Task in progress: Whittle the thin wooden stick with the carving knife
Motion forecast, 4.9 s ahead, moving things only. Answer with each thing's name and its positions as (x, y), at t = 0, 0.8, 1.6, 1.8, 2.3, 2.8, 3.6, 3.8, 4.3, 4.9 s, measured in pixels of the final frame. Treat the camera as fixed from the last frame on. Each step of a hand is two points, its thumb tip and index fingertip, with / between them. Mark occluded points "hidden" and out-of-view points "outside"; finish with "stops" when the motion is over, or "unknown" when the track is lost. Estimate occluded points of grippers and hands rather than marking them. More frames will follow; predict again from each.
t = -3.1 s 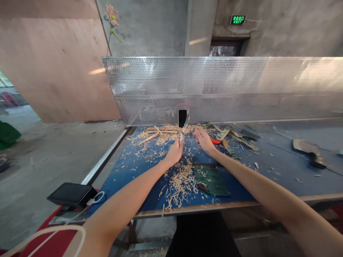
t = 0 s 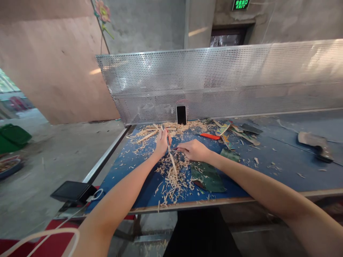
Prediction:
small carving knife: (176, 149) (174, 149) (174, 153) (174, 150) (175, 152) (176, 149) (176, 156) (175, 149) (176, 158) (175, 154)

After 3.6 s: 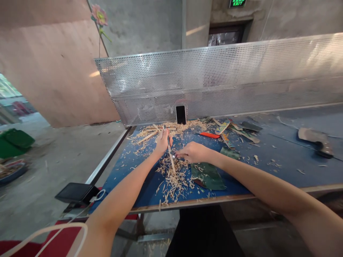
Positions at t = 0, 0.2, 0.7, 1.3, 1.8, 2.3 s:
small carving knife: (176, 156) (175, 149) (176, 158) (175, 153) stops
right hand: (179, 155)/(174, 157) (179, 151)/(173, 150) (178, 156)/(173, 155) (177, 156)/(173, 155) (176, 154)/(172, 150) (176, 154)/(171, 150)

